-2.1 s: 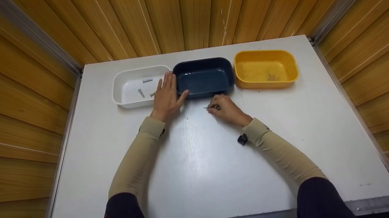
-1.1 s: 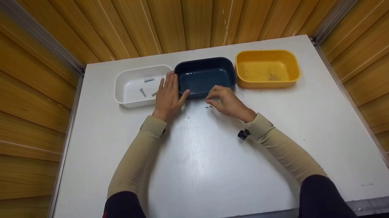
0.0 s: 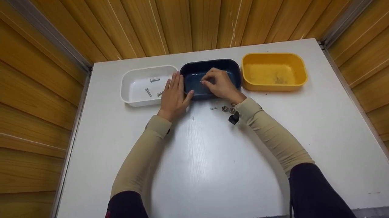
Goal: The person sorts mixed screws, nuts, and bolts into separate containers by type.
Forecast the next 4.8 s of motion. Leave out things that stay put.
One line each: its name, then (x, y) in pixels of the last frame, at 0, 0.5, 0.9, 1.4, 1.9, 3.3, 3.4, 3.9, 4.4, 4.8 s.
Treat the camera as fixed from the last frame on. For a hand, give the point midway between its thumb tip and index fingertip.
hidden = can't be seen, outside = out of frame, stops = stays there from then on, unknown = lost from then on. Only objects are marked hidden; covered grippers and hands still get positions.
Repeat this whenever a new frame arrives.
right hand: (205, 83) (203, 75) (204, 75) (206, 75) (211, 76) (217, 95) (218, 96) (219, 104) (218, 110) (217, 111)

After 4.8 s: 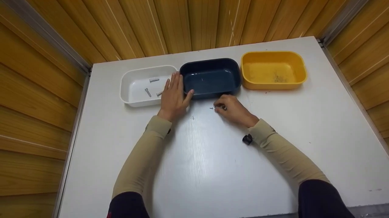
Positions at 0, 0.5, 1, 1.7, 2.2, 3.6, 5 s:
small silver screw: (215, 107) (215, 107) (214, 108) (214, 107) (213, 105) (212, 82) (207, 78)
right hand: (217, 110) (217, 110) (217, 111) (216, 110) (216, 108) (216, 84) (214, 70)

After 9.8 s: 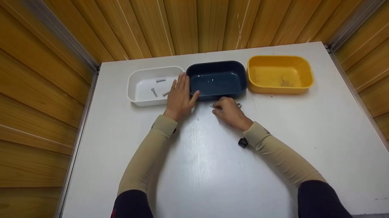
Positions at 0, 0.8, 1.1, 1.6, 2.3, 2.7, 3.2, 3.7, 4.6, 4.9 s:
small silver screw: (212, 107) (209, 110) (209, 109) (210, 110) (210, 109) (209, 107) (211, 99) (214, 86) (216, 77) hidden
right hand: (216, 111) (212, 112) (212, 112) (213, 112) (214, 111) (212, 109) (214, 101) (218, 88) (221, 78) (221, 77)

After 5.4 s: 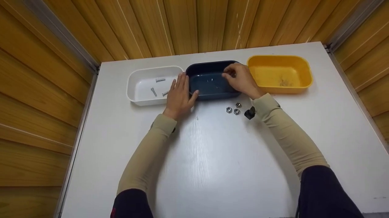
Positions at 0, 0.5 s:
right hand: (226, 75) (246, 74)

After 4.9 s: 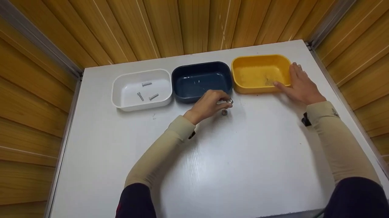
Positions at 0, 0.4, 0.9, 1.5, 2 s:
silver hex nut: (230, 101) (237, 94) (245, 84) (248, 76) (251, 71)
left hand: (235, 106) (243, 99) (250, 88) (253, 80) (257, 75)

